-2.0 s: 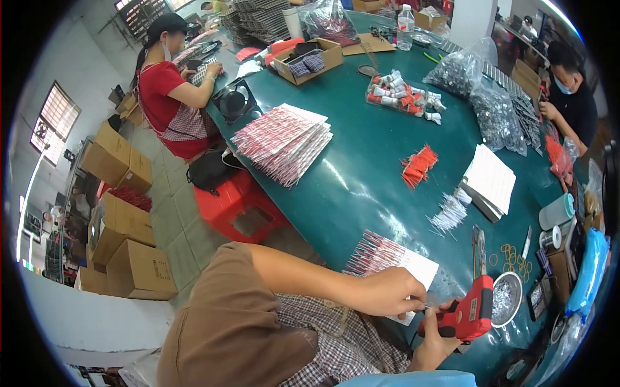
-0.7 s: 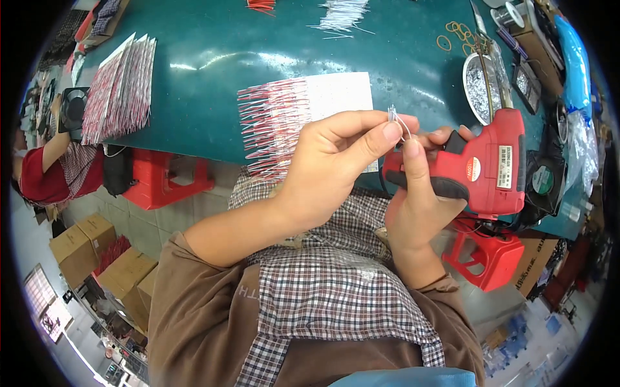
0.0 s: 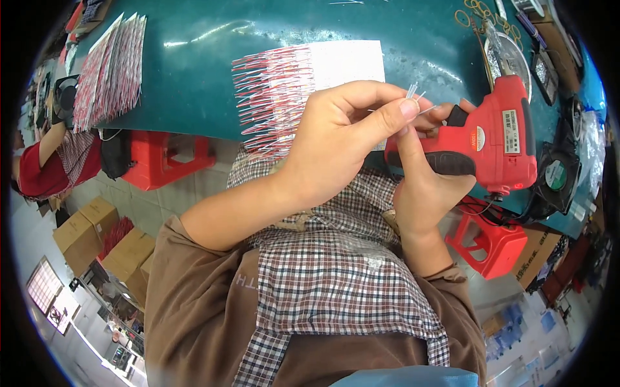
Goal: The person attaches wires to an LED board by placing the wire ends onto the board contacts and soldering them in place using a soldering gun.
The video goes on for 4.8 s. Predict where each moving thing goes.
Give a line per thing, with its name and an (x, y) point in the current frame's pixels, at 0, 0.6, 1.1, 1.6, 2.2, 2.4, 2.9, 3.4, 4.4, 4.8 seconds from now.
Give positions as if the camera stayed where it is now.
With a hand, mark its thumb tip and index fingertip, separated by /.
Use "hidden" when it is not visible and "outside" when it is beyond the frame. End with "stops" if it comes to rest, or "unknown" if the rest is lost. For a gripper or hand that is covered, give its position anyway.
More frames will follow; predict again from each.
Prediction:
red soldering gun: (496, 137) (490, 202) (459, 218) (450, 216) (455, 216) (452, 215) (464, 218) (461, 219) stops
small bunch of white wires: (411, 96) (327, 111) (329, 110) (330, 111) (329, 112) (330, 112) (320, 109) stops
left hand: (410, 107)/(422, 109) (320, 113)/(315, 110) (321, 109)/(312, 107) (321, 111)/(312, 107) (321, 111)/(313, 106) (322, 111)/(313, 106) (322, 110)/(316, 108) (322, 117)/(317, 108) unknown
right hand: (400, 124)/(458, 100) (423, 204)/(458, 171) (411, 230)/(423, 206) (407, 224)/(412, 220) (410, 222)/(416, 220) (409, 222)/(416, 221) (421, 223)/(427, 223) (420, 228)/(424, 218) (410, 227)/(415, 221) (413, 225)/(421, 225)

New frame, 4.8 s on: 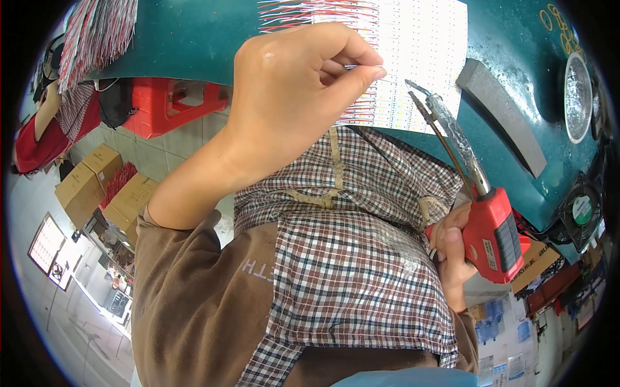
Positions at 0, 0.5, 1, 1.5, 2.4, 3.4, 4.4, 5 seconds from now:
red soldering gun: (493, 231) (503, 234) (495, 243) (485, 238) (495, 244) (484, 238) (483, 243) (489, 248)
left hand: (369, 68)/(367, 59) (359, 67)/(364, 56) (351, 90)/(381, 85) (348, 92)/(380, 86) (357, 87)/(381, 85) (356, 100)/(378, 93) stops
right hand: (448, 226)/(455, 226) (462, 227)/(462, 227) (456, 235)/(457, 232) (442, 235)/(449, 224) (451, 237)/(456, 231) (440, 236)/(448, 233) (438, 242)/(445, 239) (446, 243)/(451, 242)

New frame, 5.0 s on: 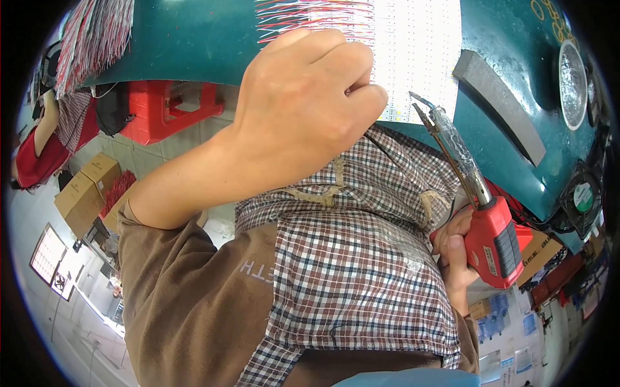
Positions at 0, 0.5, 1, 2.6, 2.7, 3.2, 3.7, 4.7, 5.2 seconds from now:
red soldering gun: (493, 238) (491, 240) (486, 237) (498, 235) (506, 237) (547, 157) (534, 110) (527, 226) (515, 226)
right hand: (450, 236)/(455, 235) (448, 241)/(456, 223) (440, 241)/(444, 230) (453, 232)/(457, 229) (465, 229)/(466, 227) (507, 144)/(543, 140) (508, 116)/(541, 103) (477, 201)/(494, 199) (465, 210)/(481, 201)

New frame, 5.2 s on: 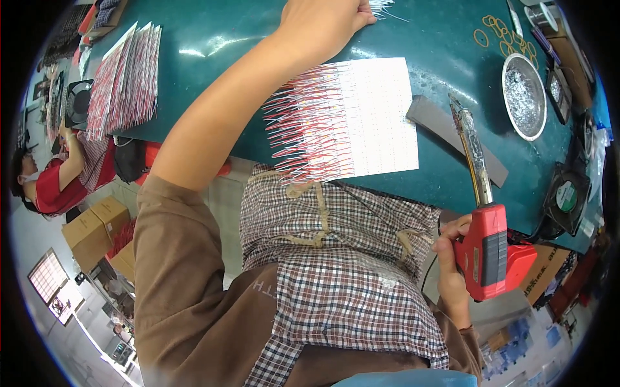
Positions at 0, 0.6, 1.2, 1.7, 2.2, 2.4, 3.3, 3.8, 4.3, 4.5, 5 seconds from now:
red soldering gun: (486, 245) (481, 246) (480, 257) (460, 263) (456, 262) (456, 261) (462, 263) (458, 265) (465, 263) (474, 259) (497, 245)
short white wire: hidden (378, 10) (370, 84) (364, 166) (365, 170) (365, 171) (365, 171) (363, 170) (360, 168) hidden hidden
left hand: (370, 13)/(356, 10) (374, 11)/(360, 5) (357, 91)/(358, 79) (345, 167)/(351, 161) (345, 173)/(350, 165) (339, 179)/(350, 165) (343, 177)/(352, 167) (343, 174)/(349, 168) (341, 172)/(347, 167) (338, 173)/(344, 167) outside
right hand: (437, 241)/(450, 230) (432, 243)/(443, 232) (433, 258)/(446, 242) (420, 274)/(429, 254) (421, 272)/(425, 265) (421, 271)/(424, 265) (426, 270)/(431, 257) (421, 274)/(425, 269) (427, 273)/(430, 266) (436, 266)/(439, 258) (463, 247)/(463, 238)

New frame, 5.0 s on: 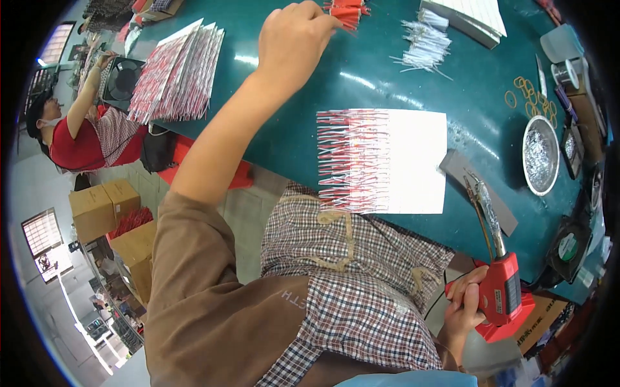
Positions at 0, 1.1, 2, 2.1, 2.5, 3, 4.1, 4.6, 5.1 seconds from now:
red soldering gun: (501, 285) (503, 269) (503, 268) (503, 268) (505, 268) (510, 264) (494, 205) (527, 225) (518, 240)
small bunch of red wires: (344, 25) (349, 28) (344, 36) (342, 35) (342, 36) (340, 42) (435, 180) (409, 120) (406, 126)
left hand: (337, 29)/(331, 26) (336, 31)/(341, 24) (337, 40)/(333, 31) (337, 41)/(335, 30) (342, 42)/(343, 40) (340, 45)/(346, 41) (428, 184)/(427, 191) (390, 119)/(399, 112) (380, 129)/(397, 120)
right hand: (471, 285)/(472, 277) (473, 271)/(473, 267) (472, 269)/(472, 265) (473, 269)/(472, 264) (474, 269)/(474, 264) (479, 264)/(478, 259) (442, 213)/(461, 172) (482, 232)/(497, 202) (474, 254)/(484, 228)

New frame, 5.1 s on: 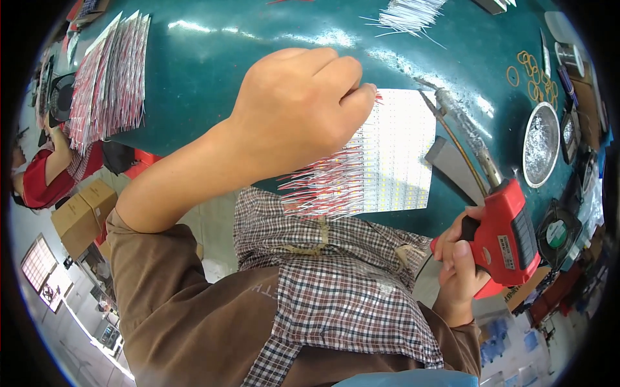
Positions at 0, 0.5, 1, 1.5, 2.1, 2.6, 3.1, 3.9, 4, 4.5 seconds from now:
red soldering gun: (505, 228) (489, 226) (484, 226) (497, 232) (496, 236) (487, 232) (496, 235) (503, 175) (503, 168) (510, 198)
small bunch of red wires: (378, 97) (377, 105) (376, 107) (377, 108) (379, 110) (377, 110) (386, 108) (410, 175) (410, 166) (422, 174)
left hand: (345, 101)/(366, 90) (343, 109)/(365, 97) (344, 110)/(363, 100) (343, 109)/(362, 101) (347, 114)/(370, 103) (347, 113)/(365, 102) (355, 108)/(367, 99) (400, 176)/(397, 164) (398, 177)/(396, 166) (412, 184)/(412, 173)
right hand: (457, 240)/(468, 209) (445, 233)/(447, 220) (443, 232)/(443, 228) (456, 235)/(455, 231) (452, 244)/(456, 224) (446, 236)/(445, 233) (453, 238)/(453, 230) (421, 176)/(461, 147) (419, 174)/(458, 143) (427, 186)/(479, 163)

